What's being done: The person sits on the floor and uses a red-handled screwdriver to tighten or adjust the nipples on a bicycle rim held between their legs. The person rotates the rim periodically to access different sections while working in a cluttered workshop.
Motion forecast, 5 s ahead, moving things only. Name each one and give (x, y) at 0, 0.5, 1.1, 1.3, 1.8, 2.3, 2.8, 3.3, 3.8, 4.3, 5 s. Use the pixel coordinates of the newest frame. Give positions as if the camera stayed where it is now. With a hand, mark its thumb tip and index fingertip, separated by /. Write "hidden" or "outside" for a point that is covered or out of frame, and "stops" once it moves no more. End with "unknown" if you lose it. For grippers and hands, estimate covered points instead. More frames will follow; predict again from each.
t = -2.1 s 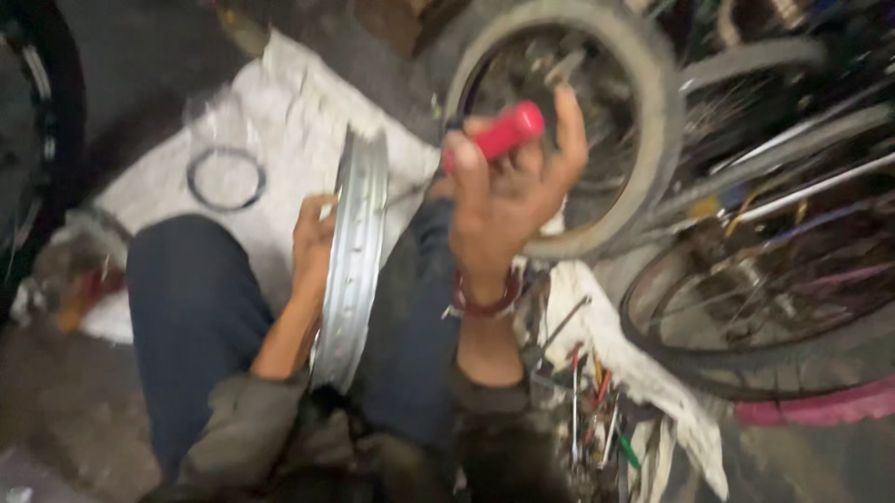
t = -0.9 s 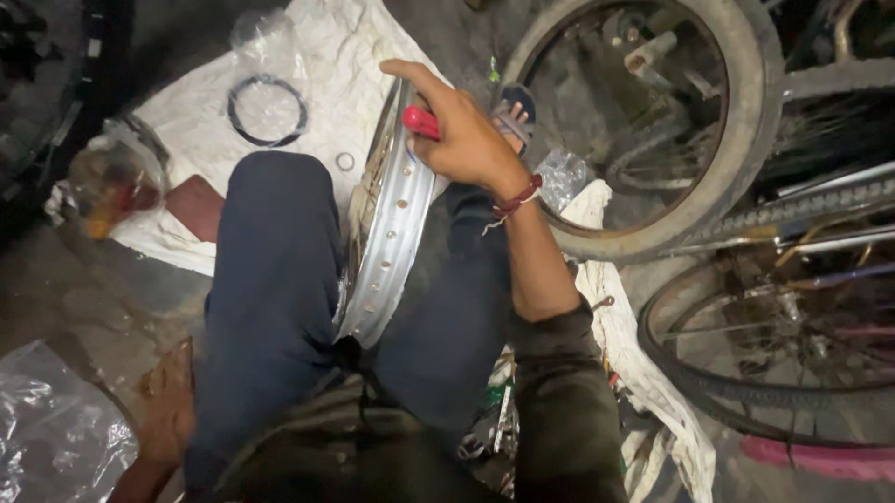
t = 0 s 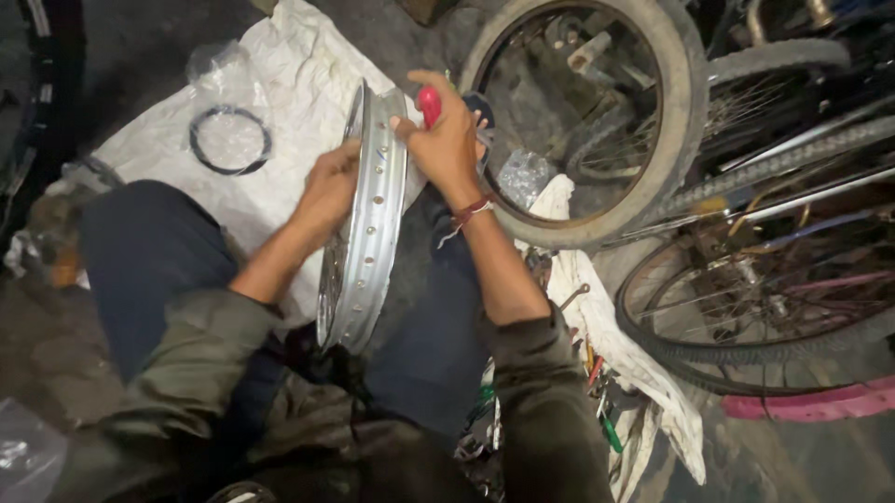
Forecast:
red-handled screwdriver: (429, 106) (425, 117) (441, 120) (462, 108) (504, 108) (514, 132) (512, 165) (502, 162) (501, 159) (496, 158) (490, 146)
silver spoked bicycle rim: (369, 217) (375, 198) (379, 174) (389, 175) (383, 172) (376, 174) (373, 183) (372, 184) (373, 183) (372, 182) (362, 185)
left hand: (378, 163)/(390, 150) (388, 173)/(397, 164) (391, 198)/(405, 181) (395, 202)/(411, 174) (367, 180)/(375, 168) (360, 172)/(366, 159) (375, 174)/(380, 147) (372, 177)/(373, 154) (373, 175)/(373, 158) (372, 175)/(375, 160) (368, 175)/(360, 129)
right hand: (401, 124)/(417, 82) (396, 138)/(410, 82) (410, 122)/(426, 86) (434, 118)/(466, 60) (475, 100)/(502, 73) (551, 139)/(624, 124) (585, 170)/(631, 151) (572, 168)/(617, 147) (571, 162)/(618, 144) (562, 161)/(619, 132) (462, 139)/(559, 106)

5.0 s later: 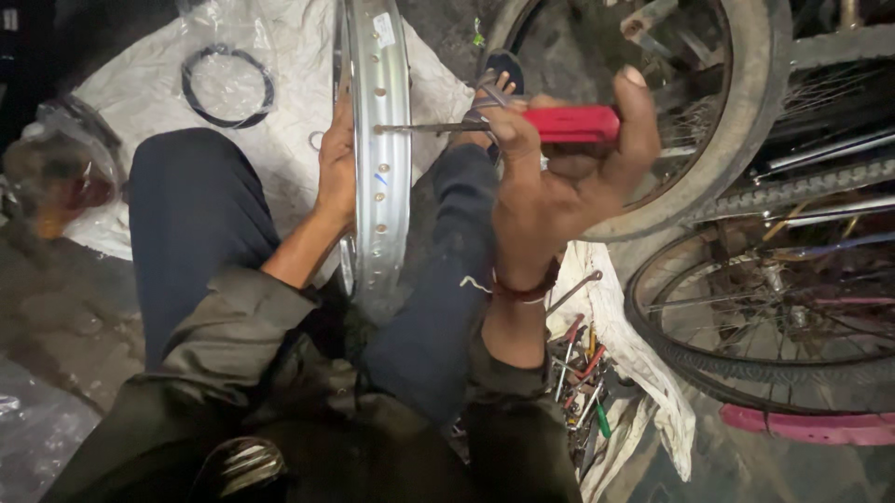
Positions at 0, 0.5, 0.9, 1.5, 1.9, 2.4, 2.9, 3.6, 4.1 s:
red-handled screwdriver: (538, 124) (497, 121) (514, 147) (509, 151) (499, 172) (458, 203) (454, 209) (488, 226) (493, 209)
silver spoked bicycle rim: (378, 151) (382, 155) (382, 152) (386, 153) (384, 168) (399, 181) (394, 188) (414, 189) (416, 173)
left hand: (385, 140)/(379, 88) (393, 139)/(399, 116) (395, 140)/(398, 130) (400, 141)/(411, 127) (394, 150)/(403, 122) (406, 143)/(423, 151) (413, 171)/(428, 170) (418, 178)/(429, 168) (416, 153)/(423, 140)
right hand: (506, 114)/(627, 85) (478, 123)/(603, 92) (554, 172)/(571, 148) (535, 169)/(520, 129) (538, 213)/(490, 166) (523, 257)/(494, 215) (525, 244)/(503, 205) (546, 270)/(532, 235) (562, 287)/(528, 213)

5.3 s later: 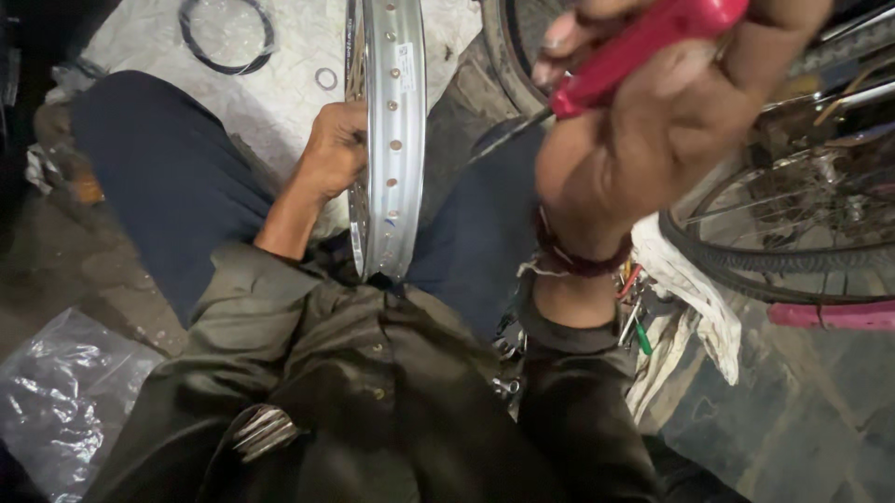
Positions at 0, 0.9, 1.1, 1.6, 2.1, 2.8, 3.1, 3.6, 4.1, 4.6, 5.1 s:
red-handled screwdriver: (580, 89) (457, 56) (435, 46) (429, 53) (441, 74) (435, 82) (500, 24) (373, 100) (389, 54) (422, 51) (521, 53)
silver spoked bicycle rim: (392, 137) (393, 142) (393, 141) (395, 144) (394, 139) (393, 141) (392, 144) (380, 175) (390, 145) (394, 129) (385, 127)
left hand: (386, 147)/(402, 133) (384, 157)/(400, 144) (387, 167)/(398, 152) (385, 162)/(402, 145) (390, 160)/(404, 147) (391, 163)/(405, 148) (387, 161)/(401, 151) (382, 162)/(399, 155) (378, 160)/(400, 141) (388, 140)/(402, 126) (389, 114)/(392, 111)
right hand: (680, 42)/outside (534, 1)/outside outside (513, 38)/outside outside outside outside/(481, 64) (417, 88)/(341, 57) (402, 16)/outside (390, 51)/outside (505, 49)/outside

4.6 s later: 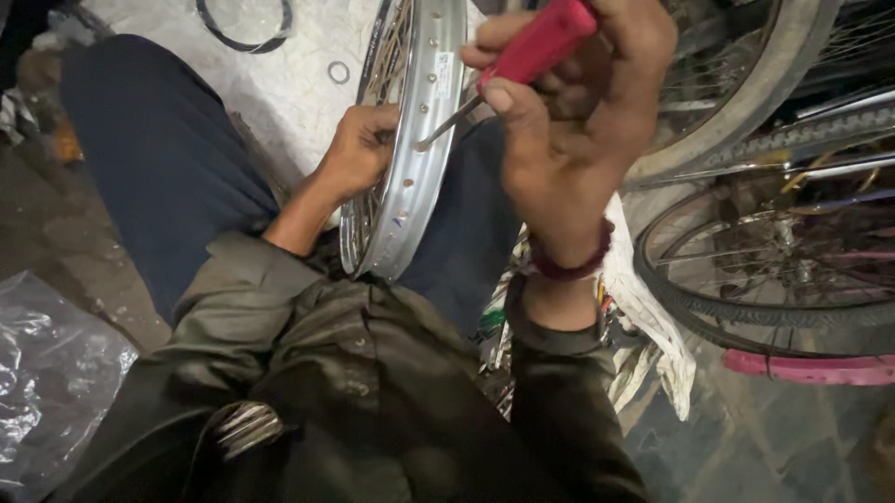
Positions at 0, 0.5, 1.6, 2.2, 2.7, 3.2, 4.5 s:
red-handled screwdriver: (506, 73) (581, 86) (589, 69) (553, 33) (554, 32) (561, 64) (569, 129)
left hand: (408, 147)/(424, 135) (414, 123)/(417, 120) (414, 134)/(426, 116) (415, 133)/(423, 115) (411, 136)/(414, 91) (379, 96)/(387, 89) (413, 158)/(432, 148)
right hand: (469, 67)/(577, 1) (569, 81)/(735, 47) (565, 60)/(696, 36) (582, 14)/outside (578, 16)/outside (568, 44)/(691, 13) (596, 118)/(727, 111)

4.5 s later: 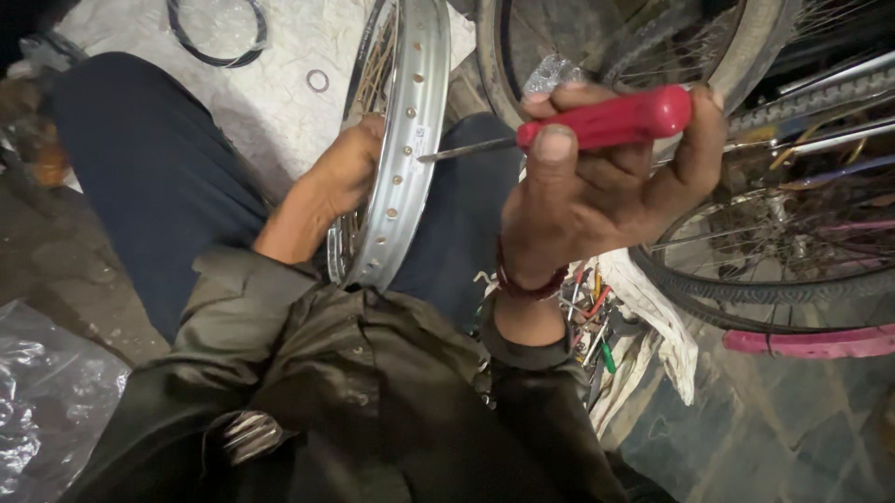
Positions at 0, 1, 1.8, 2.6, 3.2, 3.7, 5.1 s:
red-handled screwdriver: (543, 133) (526, 123) (539, 138) (539, 152) (511, 172) (436, 285) (436, 264)
left hand: (399, 159)/(418, 148) (400, 160)/(422, 143) (390, 161)/(396, 156) (397, 157)/(400, 157) (396, 170)/(402, 151) (418, 175)/(406, 158) (414, 172)/(403, 155)
right hand: (568, 122)/(707, 107) (548, 109)/(684, 93) (544, 125)/(682, 134) (542, 144)/(675, 146) (507, 191)/(624, 194) (404, 319)/(445, 399) (395, 297)/(450, 374)

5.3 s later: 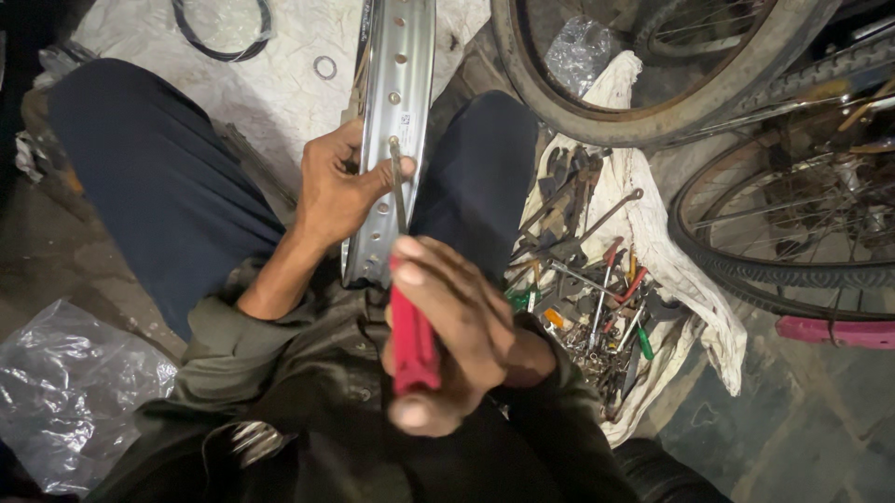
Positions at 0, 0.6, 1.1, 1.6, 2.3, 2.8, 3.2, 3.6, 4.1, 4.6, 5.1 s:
red-handled screwdriver: (407, 286) (403, 259) (381, 262) (379, 277) (596, 150) (579, 91) (575, 84) (577, 85) (567, 91) (569, 87) (578, 85)
left hand: (410, 161)/(403, 144) (408, 165)/(396, 154) (407, 168)/(397, 145) (400, 162)/(400, 138) (401, 107)/(400, 88) (395, 115)/(409, 94) (395, 117)/(409, 81) (393, 115)/(407, 67) (393, 117)/(407, 75) (389, 126)/(405, 79) (387, 120)/(401, 68)
right hand: (393, 405)/(422, 409) (361, 340)/(391, 374) (329, 297)/(320, 385) (324, 325)/(348, 222) (618, 145)/(790, 185) (608, 81)/(721, 82) (611, 85)/(732, 66) (612, 86)/(726, 67) (600, 84)/(717, 65) (600, 84)/(735, 50) (612, 86)/(733, 50)

